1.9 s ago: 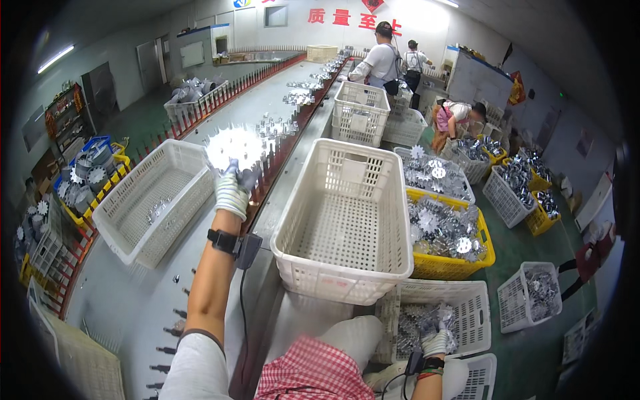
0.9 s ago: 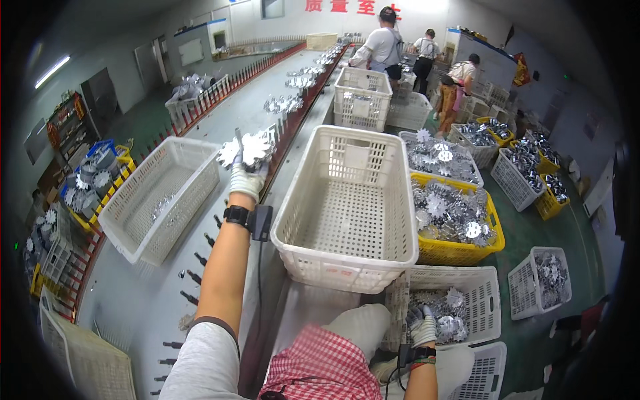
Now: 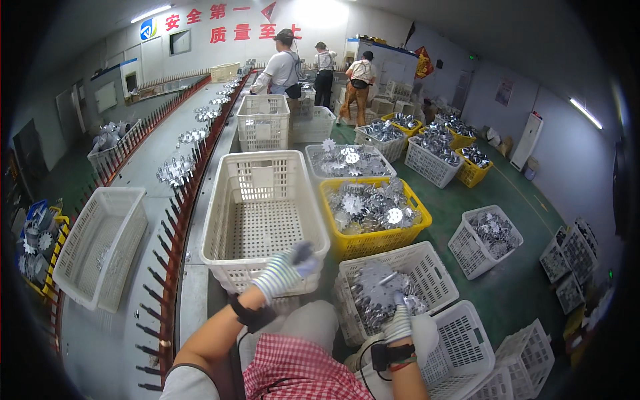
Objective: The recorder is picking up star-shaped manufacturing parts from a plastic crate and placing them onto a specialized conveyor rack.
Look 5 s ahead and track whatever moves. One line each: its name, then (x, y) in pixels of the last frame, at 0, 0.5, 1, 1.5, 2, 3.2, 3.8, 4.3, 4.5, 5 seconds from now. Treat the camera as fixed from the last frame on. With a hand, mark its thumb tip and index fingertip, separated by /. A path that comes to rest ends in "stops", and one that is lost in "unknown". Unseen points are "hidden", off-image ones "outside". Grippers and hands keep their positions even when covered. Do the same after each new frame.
silver star-shaped disc: (380, 285) (406, 277) hidden hidden hidden hidden hidden hidden hidden hidden
silver star-shaped disc: (176, 170) (176, 170) (155, 209) (147, 176) (127, 141) (407, 280) hidden hidden hidden hidden
silver star-shaped disc: hidden hidden (192, 139) (192, 139) (192, 139) (168, 186) (189, 161) (368, 276) (395, 289) hidden
silver star-shaped disc: hidden hidden hidden hidden hidden (193, 154) (193, 154) (193, 154) (193, 154) (155, 193)
left hand: (312, 266)/(309, 248) (265, 251)/(255, 241) (156, 211)/(161, 208) (145, 179)/(158, 174) (129, 163)/(129, 154) (175, 192)/(185, 185) (182, 181)/(192, 175) (241, 234)/(253, 232) (202, 195)/(210, 200) (166, 196)/(174, 193)
right hand: (399, 291)/(387, 287) (411, 272)/(406, 267) (438, 269)/(430, 269) (422, 267)/(416, 268) (417, 267)/(412, 269) (422, 276)/(415, 268) (360, 262)/(349, 256) (368, 287)/(368, 279) (407, 283)/(396, 278) (369, 280)/(361, 282)

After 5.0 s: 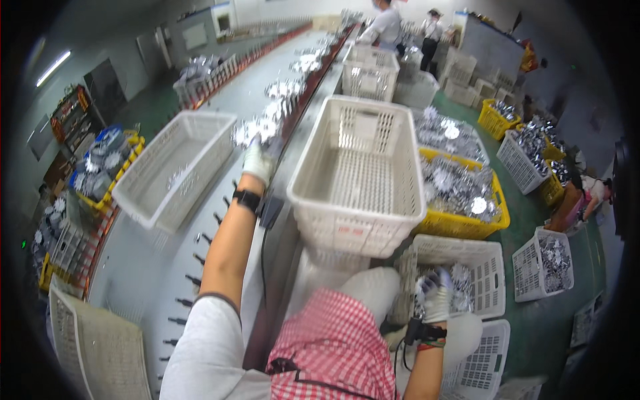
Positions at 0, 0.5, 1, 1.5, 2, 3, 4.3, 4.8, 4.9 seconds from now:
silver star-shaped disc: (256, 130) (212, 199) (201, 231) (223, 224) (319, 250) (170, 185) (191, 158) (357, 133) (461, 182)
silver star-shaped disc: (284, 89) (284, 89) (284, 89) (284, 89) (284, 89) (217, 254) (220, 255) (178, 244) (240, 230)
left hand: (260, 132)/(269, 130) (243, 145)/(254, 142) (232, 192)/(243, 187) (278, 249)/(288, 240) (323, 265)/(337, 269) (193, 279)/(192, 261) (199, 275)/(193, 262) (195, 288)/(205, 266) (249, 280)/(257, 260)
right hand: (444, 271)/(435, 269) (252, 364)/(256, 366) (363, 299)/(362, 299) (390, 291)/(372, 267) (358, 256)/(355, 239) (274, 161)/(269, 167) (272, 140)/(282, 138) (355, 144)/(343, 135) (441, 201)/(435, 181)

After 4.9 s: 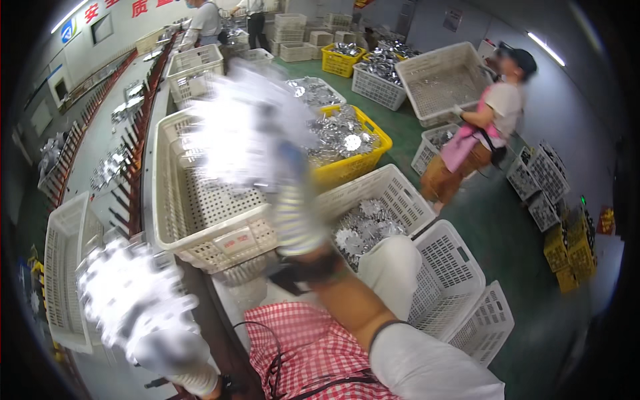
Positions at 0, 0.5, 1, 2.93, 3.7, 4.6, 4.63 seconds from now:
silver star-shaped disc: (245, 125) (372, 204) hidden hidden hidden hidden hidden
silver star-shaped disc: (135, 295) (352, 203) hidden hidden hidden hidden hidden
silver star-shaped disc: (108, 170) (108, 170) (108, 170) (75, 198) (367, 213) hidden hidden
left hand: (151, 340)/(146, 316) (364, 198)/(354, 188) (132, 208)/(138, 206) (66, 238)/(64, 218) (214, 193)/(206, 194) (221, 199)/(213, 205) (221, 199)/(214, 205)
right hand: (269, 159)/(257, 144) (405, 197)/(391, 193) (409, 187)/(397, 190) (313, 228)/(296, 216) (382, 198)/(373, 197) (383, 184)/(378, 187) (384, 184)/(378, 187)

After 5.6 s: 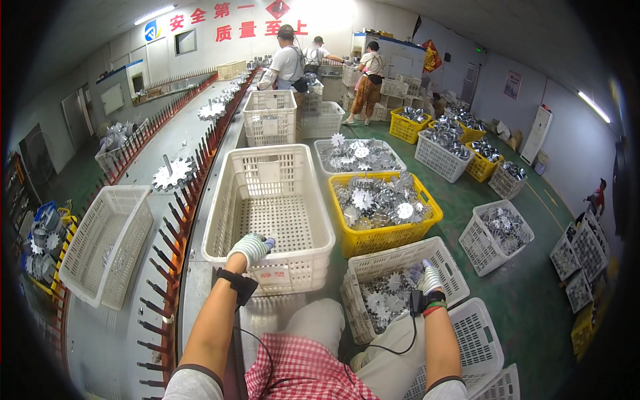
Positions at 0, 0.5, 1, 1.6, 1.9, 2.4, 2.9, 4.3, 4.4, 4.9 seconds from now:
silver star-shaped disc: (172, 175) (172, 175) (153, 226) (137, 261) (142, 242) (374, 280) (431, 283) hidden hidden hidden
silver star-shaped disc: (212, 111) (212, 111) (212, 111) (212, 111) (212, 111) (212, 111) (172, 182) (403, 269) (415, 269) (422, 280)
left hand: (272, 240)/(263, 245) (269, 234)/(261, 235) (138, 249)/(146, 243) (124, 270)/(128, 261) (124, 286)/(126, 259) (273, 260)/(279, 246) (168, 191)/(175, 190) (392, 269)/(379, 252) (369, 256)/(361, 237) (278, 239)/(270, 241)
right hand: (425, 259)/(418, 264) (422, 259)/(417, 263) (416, 257)/(411, 261) (410, 257)/(406, 259) (387, 258)/(374, 259) (408, 267)/(387, 258) (443, 269)/(437, 269) (431, 266)/(413, 260) (434, 267)/(421, 262) (441, 267)/(429, 267)

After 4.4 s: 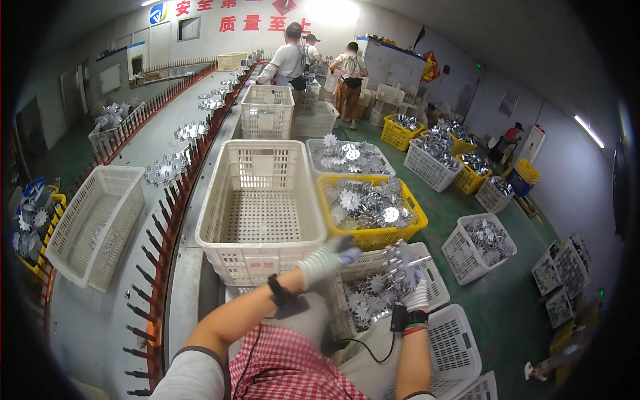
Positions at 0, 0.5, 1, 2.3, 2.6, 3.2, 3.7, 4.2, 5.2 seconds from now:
silver star-shaped disc: (400, 268) (406, 279) hidden hidden hidden hidden hidden hidden hidden
silver star-shaped disc: (163, 172) (163, 172) (163, 172) (98, 216) (223, 237) (390, 263) hidden hidden hidden
silver star-shaped disc: hidden hidden hidden (174, 151) (174, 151) (174, 151) (148, 209) (125, 145) (139, 215)
left hand: (356, 253)/(349, 234) (267, 231)/(259, 232) (235, 227)/(226, 218) (114, 229)/(104, 217) (183, 253)/(176, 229) (285, 256)/(282, 235) (153, 215)/(159, 214) (140, 181)/(135, 166) (126, 220)/(132, 215)
right hand: (417, 269)/(404, 263) (424, 269)/(411, 269) (422, 269)/(415, 269) (404, 263)/(397, 264) (353, 277)/(343, 249) (403, 274)/(398, 263) (424, 260)/(417, 258) (415, 257)/(410, 257) (410, 255)/(404, 254)

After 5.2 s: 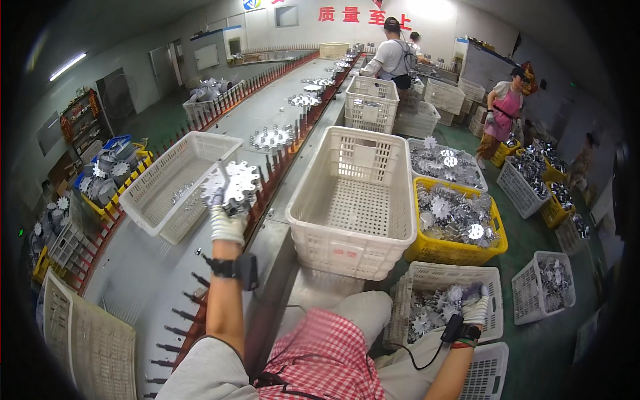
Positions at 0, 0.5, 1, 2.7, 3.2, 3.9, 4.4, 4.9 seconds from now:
silver star-shaped disc: (230, 185) (407, 274) (461, 302) hidden hidden hidden hidden hidden
silver star-shaped disc: (271, 138) (271, 138) (271, 138) (232, 166) (340, 205) (459, 298) hidden hidden
silver star-shaped disc: hidden hidden hidden (352, 122) (352, 122) (352, 122) (255, 156) (269, 120)
left hand: (215, 187)/(222, 184) (364, 272)/(362, 250) (264, 204)/(269, 201) (229, 168)/(234, 159) (295, 208)/(308, 193) (322, 196)/(322, 191) (254, 163)/(256, 160) (269, 136)/(263, 128)
right hand: (484, 285)/(479, 282) (422, 297)/(418, 266) (482, 300)/(470, 292) (434, 294)/(430, 292) (427, 291)/(423, 264) (491, 288)/(480, 284) (483, 290)/(477, 287) (482, 287)/(477, 284)

